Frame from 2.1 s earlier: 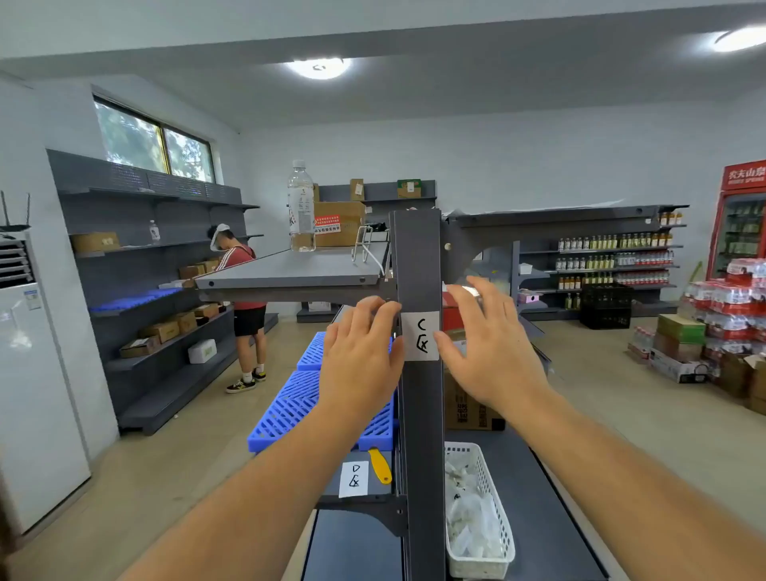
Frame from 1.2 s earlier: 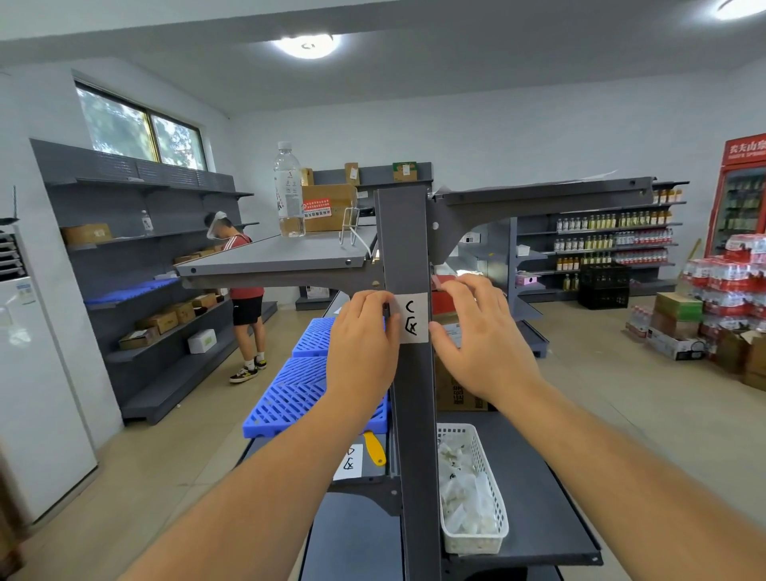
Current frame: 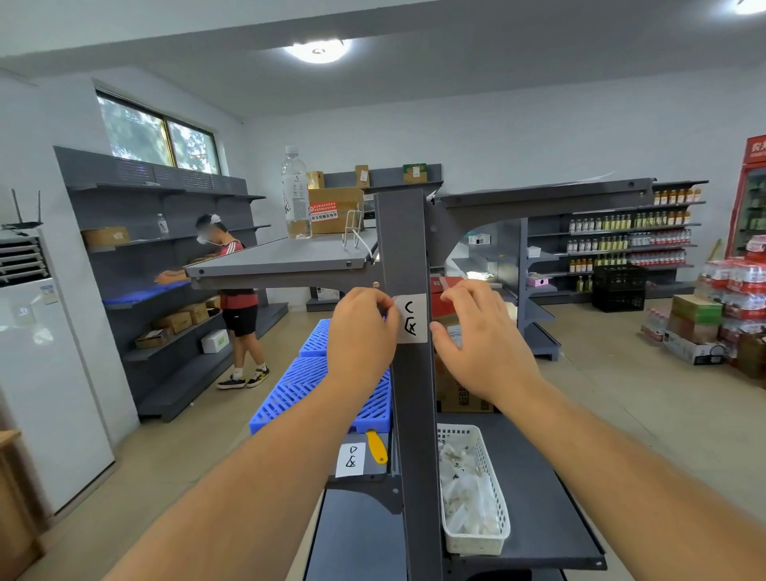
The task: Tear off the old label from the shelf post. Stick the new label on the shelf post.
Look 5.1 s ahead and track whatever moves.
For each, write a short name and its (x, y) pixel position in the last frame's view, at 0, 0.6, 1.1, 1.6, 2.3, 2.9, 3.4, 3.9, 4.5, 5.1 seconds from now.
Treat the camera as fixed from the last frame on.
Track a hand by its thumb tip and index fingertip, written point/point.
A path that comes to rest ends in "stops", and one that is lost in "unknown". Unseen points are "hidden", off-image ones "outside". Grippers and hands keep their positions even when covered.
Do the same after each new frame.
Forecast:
white label marked C区: (410, 319) (410, 319) (412, 323) (414, 328) (422, 321) (429, 327) (444, 321) (440, 323) (465, 362) hidden
left hand: (388, 300)/(388, 305) (393, 298)/(386, 308) (393, 307)/(394, 313) (391, 316)/(394, 321) (416, 317)/(416, 322) (429, 328)/(421, 315) (448, 331)/(451, 325) (441, 323)/(444, 321) (386, 339)/(397, 325) (347, 362)/(357, 351)
right hand: (436, 324)/(443, 301) (441, 326)/(447, 306) (437, 320)/(439, 308) (440, 317)/(437, 313) (427, 314)/(415, 325) (443, 319)/(437, 316) (449, 321)/(442, 321) (448, 327)/(438, 327) (464, 357)/(466, 347) (468, 394)/(459, 384)

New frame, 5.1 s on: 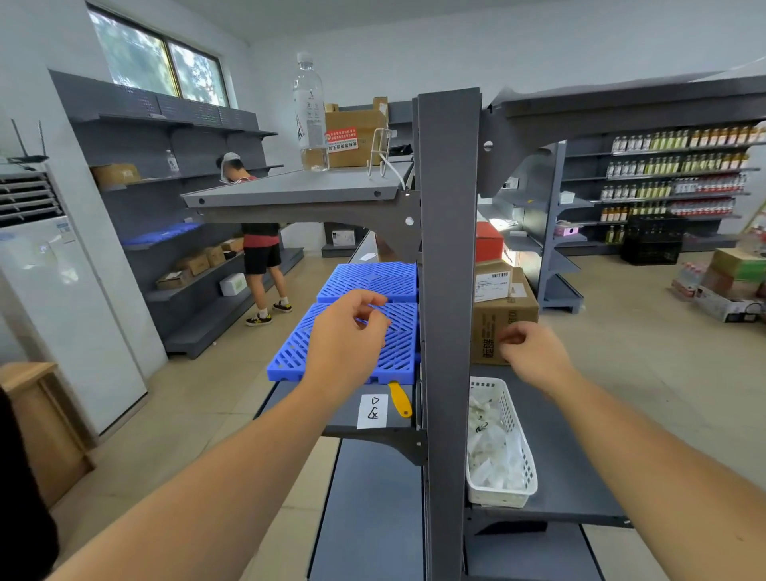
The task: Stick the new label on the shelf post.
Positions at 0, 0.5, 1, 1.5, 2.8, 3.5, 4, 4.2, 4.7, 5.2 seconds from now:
white label marked D区: (372, 410) (372, 410) (378, 409) (381, 406) (436, 313) (432, 323) (431, 327) (430, 327) (436, 301) (447, 337)
left hand: (373, 311)/(385, 299) (380, 354)/(385, 349) (380, 424)/(379, 411) (371, 413)/(370, 410) (411, 307)/(414, 293) (424, 292)/(434, 295) (424, 295)/(434, 301) (424, 295)/(434, 301) (439, 302)/(442, 308) (443, 305)/(450, 305)
right hand: (505, 350)/(494, 338) (501, 340)/(491, 334) (502, 342)/(489, 336) (500, 335)/(489, 333) (452, 295)/(453, 321) (465, 289)/(453, 301) (465, 295)/(457, 308) (462, 294)/(457, 309) (454, 296)/(445, 310) (452, 297)/(446, 309)

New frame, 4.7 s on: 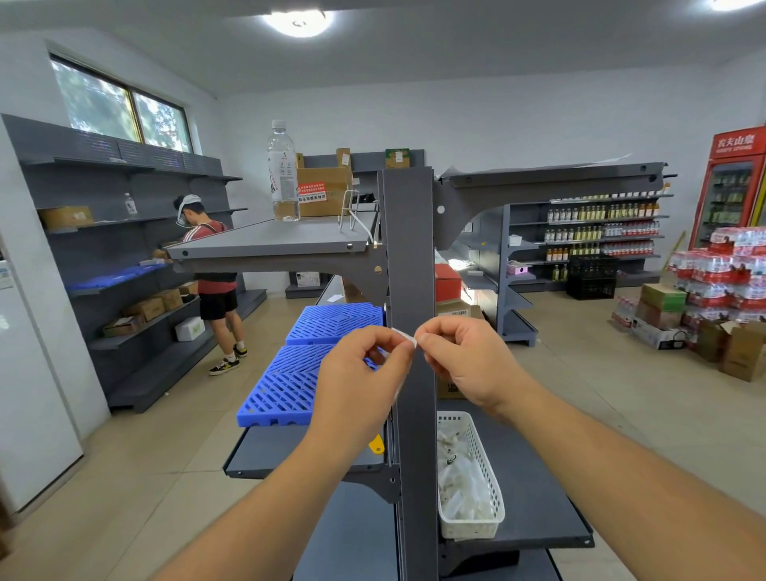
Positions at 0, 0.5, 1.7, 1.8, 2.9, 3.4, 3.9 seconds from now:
white label marked D区: (405, 340) (414, 371) (393, 348) (391, 352) (355, 372) stops
translucent white backing paper: hidden hidden (473, 380) (473, 387) (454, 419) (447, 399) (470, 506)
left hand: (406, 341)/(409, 346) (410, 343)/(416, 343) (365, 336)/(373, 344) (362, 339)/(370, 347) (328, 361)/(338, 367) stops
right hand: (419, 335)/(412, 347) (417, 336)/(413, 347) (484, 370)/(484, 384) (494, 384)/(499, 398) (463, 408)/(467, 419) (461, 407)/(466, 412) (461, 391)/(465, 405)

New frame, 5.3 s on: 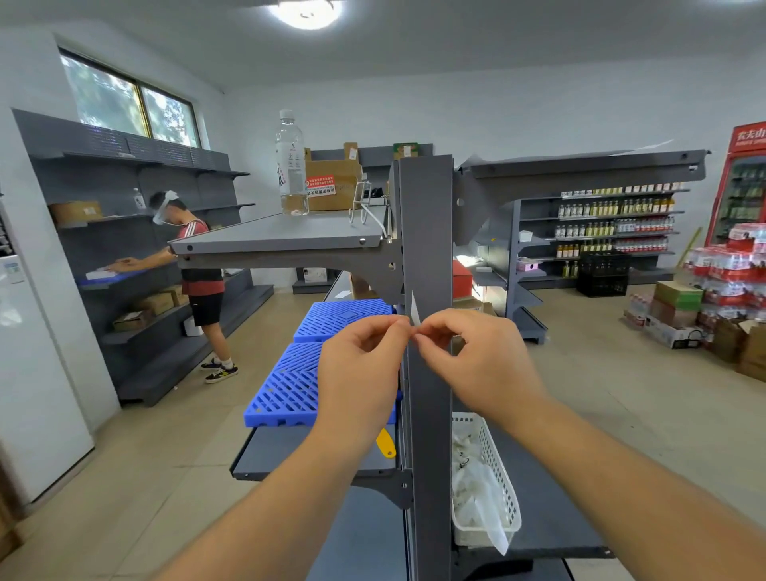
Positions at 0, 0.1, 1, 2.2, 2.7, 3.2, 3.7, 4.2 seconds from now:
white label marked D区: (414, 309) (418, 306) (427, 307) stops
left hand: (398, 323)/(409, 318) (400, 321)/(411, 316) (411, 301)/(405, 299) (417, 284)/(406, 297) (409, 270)/(407, 301) (424, 285)/(404, 303) (419, 324)/(404, 338) (414, 325)/(405, 339)
right hand: (420, 337)/(415, 336) (423, 331)/(418, 333) (446, 299)/(444, 303) (434, 280)/(451, 272) (450, 271)/(451, 276) (439, 289)/(452, 290) (442, 331)/(452, 321) (446, 325)/(451, 320)

